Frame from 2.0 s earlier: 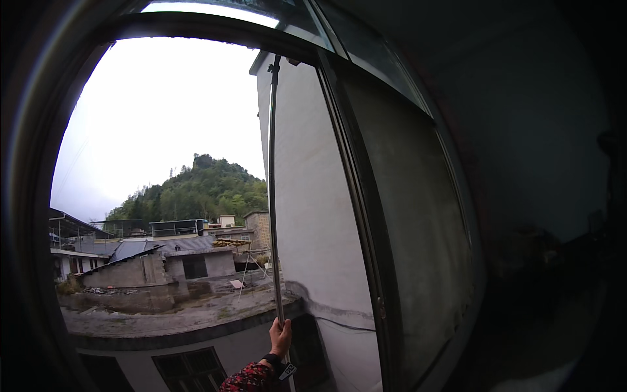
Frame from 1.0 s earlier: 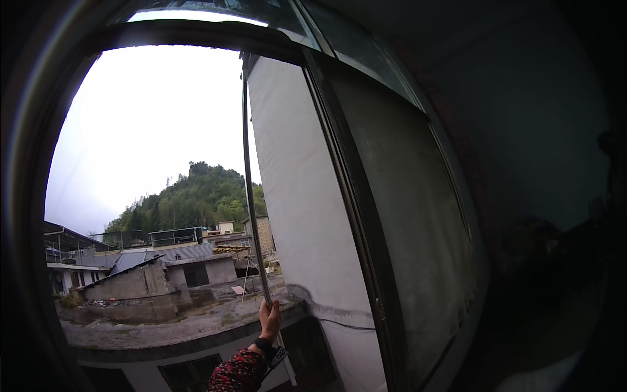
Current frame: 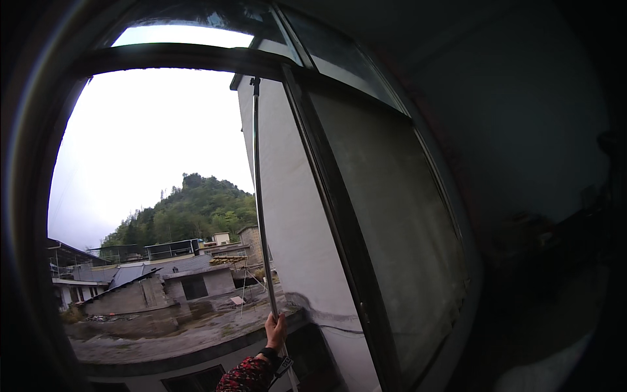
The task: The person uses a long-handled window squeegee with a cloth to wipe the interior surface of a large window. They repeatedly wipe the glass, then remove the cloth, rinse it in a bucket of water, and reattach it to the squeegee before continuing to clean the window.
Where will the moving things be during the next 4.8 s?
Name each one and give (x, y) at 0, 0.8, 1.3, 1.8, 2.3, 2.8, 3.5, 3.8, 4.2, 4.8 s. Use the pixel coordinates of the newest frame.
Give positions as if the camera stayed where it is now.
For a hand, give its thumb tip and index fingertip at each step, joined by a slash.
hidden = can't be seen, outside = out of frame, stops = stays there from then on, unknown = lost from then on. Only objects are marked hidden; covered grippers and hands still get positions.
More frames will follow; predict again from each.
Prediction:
long-handled metal squeegee: (263, 235) (215, 270) (206, 281) (258, 278) (256, 271) (255, 275) (306, 262) (318, 196) (318, 200) (318, 204)
tan striped cleaning cloth: (228, 74) (209, 136) (199, 121) (257, 98) (257, 93) (247, 128) (307, 90) (330, 65) (331, 63) (314, 79)
left hand: (282, 312)/(281, 319) (252, 366)/(254, 367) outside outside outside (276, 380)/(276, 387) (312, 259)/(312, 267) (322, 228)/(321, 237) (326, 240)/(323, 247) (333, 274)/(333, 281)
right hand: outside outside outside outside outside outside (463, 364)/(460, 350) (479, 342)/(476, 332) (477, 343)/(473, 337) (479, 354)/(476, 352)

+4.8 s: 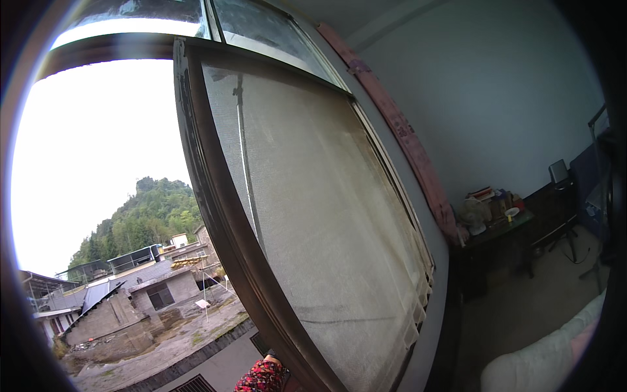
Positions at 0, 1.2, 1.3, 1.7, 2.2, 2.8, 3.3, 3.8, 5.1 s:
long-handled metal squeegee: (253, 211) (172, 310) (170, 322) (214, 346) (329, 369) (545, 314) (594, 201) hidden hidden
tan striped cleaning cloth: (240, 67) (88, 158) hidden hidden hidden hidden hidden hidden (590, 171)
left hand: (279, 287)/(280, 295) outside outside outside outside outside outside/(505, 381) outside outside
right hand: (451, 388)/(447, 384) outside outside outside outside/(287, 373) (532, 35)/(534, 50) (550, 27)/(548, 33) unknown

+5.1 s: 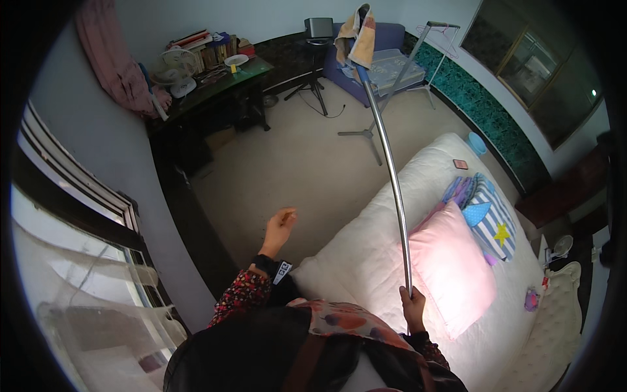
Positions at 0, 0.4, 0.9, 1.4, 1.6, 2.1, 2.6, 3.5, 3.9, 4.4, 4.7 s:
long-handled metal squeegee: (392, 171) (359, 185) (335, 205) (326, 225) (337, 234) (369, 226) (396, 230) (450, 213) (455, 191) (450, 203) (453, 192)
tan striped cleaning cloth: (356, 41) (321, 51) (313, 67) (327, 55) (370, 69) (441, 92) (486, 118) (515, 109) (484, 115) (484, 117) (478, 127)
left hand: (293, 214)/(294, 211) (277, 164)/(280, 163) (279, 126)/(280, 123) (325, 101)/(325, 89) (362, 111)/(362, 98) (414, 127)/(420, 126) (443, 151)/(450, 151) (489, 131)/(491, 132) (440, 134)/(438, 139) (428, 133)/(427, 138) (435, 142)/(433, 147)
right hand: (401, 286)/(405, 299) (363, 257)/(369, 269) (337, 241)/(343, 252) (323, 262)/(326, 272) (336, 265)/(336, 275) (358, 217)/(356, 227) (390, 195)/(387, 204) (392, 213)/(386, 219) (463, 156)/(461, 165) (452, 169)/(448, 178) (454, 161)/(450, 170)

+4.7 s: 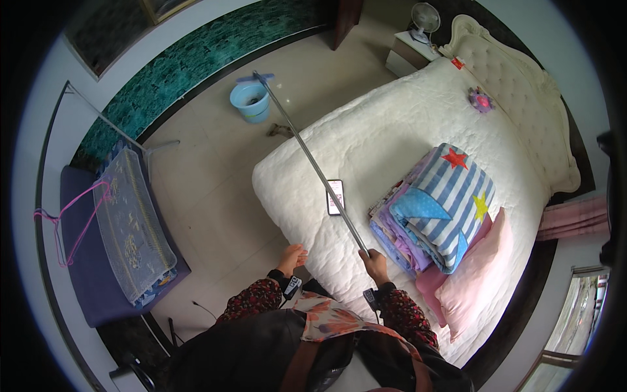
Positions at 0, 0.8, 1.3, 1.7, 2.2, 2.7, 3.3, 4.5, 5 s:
long-handled metal squeegee: (318, 171) (385, 242) stops
left hand: (300, 247)/(302, 245) (319, 237)/(318, 235) (376, 289)/(375, 287) (411, 350)/(409, 347) (450, 361)/(448, 358) outside outside outside outside
right hand: (361, 252)/(367, 258) (381, 312)/(394, 310) (368, 380)/(371, 380) outside outside unknown

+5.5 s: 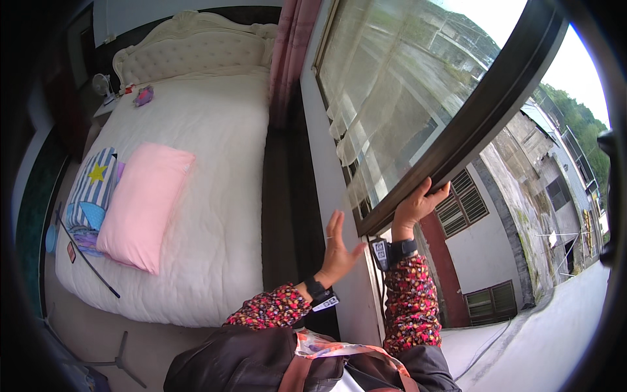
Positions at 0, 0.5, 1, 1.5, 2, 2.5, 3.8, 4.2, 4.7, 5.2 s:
sliding window panel with mesh screen: (416, 83) (389, 74) (392, 91) (392, 91) (392, 91) (392, 91) (392, 91) (392, 91) (392, 91) hidden
left hand: (363, 245)/(340, 215) (304, 264)/(292, 240) (306, 272)/(306, 253) (374, 247)/(381, 240) (433, 332)/(435, 329) (426, 391)/(431, 391) (275, 343)/(271, 341) (251, 345)/(246, 344) (181, 362)/(177, 359) (142, 330)/(141, 328)
right hand: (429, 178)/(447, 177) (406, 135)/(426, 137) (373, 219)/(377, 213) (344, 353)/(344, 352) (351, 390)/(351, 389) outside (304, 319)/(305, 317) (260, 327)/(260, 327) (185, 337)/(184, 336) (149, 305)/(150, 303)

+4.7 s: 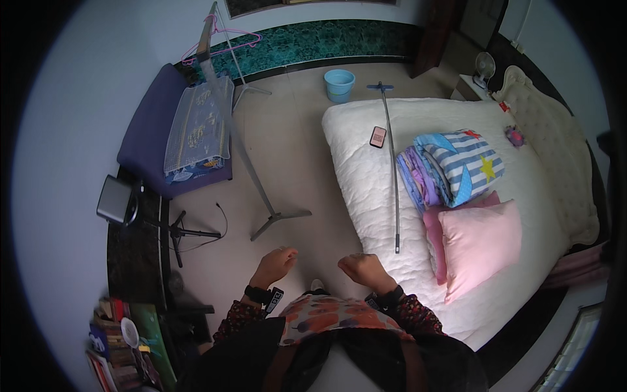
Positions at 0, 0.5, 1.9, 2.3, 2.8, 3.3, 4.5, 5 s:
tan striped cleaning cloth: hidden hidden (355, 116) (355, 116) (355, 116) (355, 116) (355, 116) (336, 102)
left hand: (295, 261)/(296, 253) (316, 195)/(316, 192) (285, 91)/(285, 92) (278, 83)/(277, 84) (319, 54)/(318, 56) (334, 60)/(335, 62) (336, 88)/(336, 91) (334, 87)/(332, 90)
right hand: (344, 267)/(346, 265) (357, 199)/(359, 201) (303, 96)/(303, 97) (293, 81)/(292, 82) (331, 71)/(329, 73) (343, 84)/(344, 88) (360, 101)/(356, 101) (340, 90)/(343, 92)

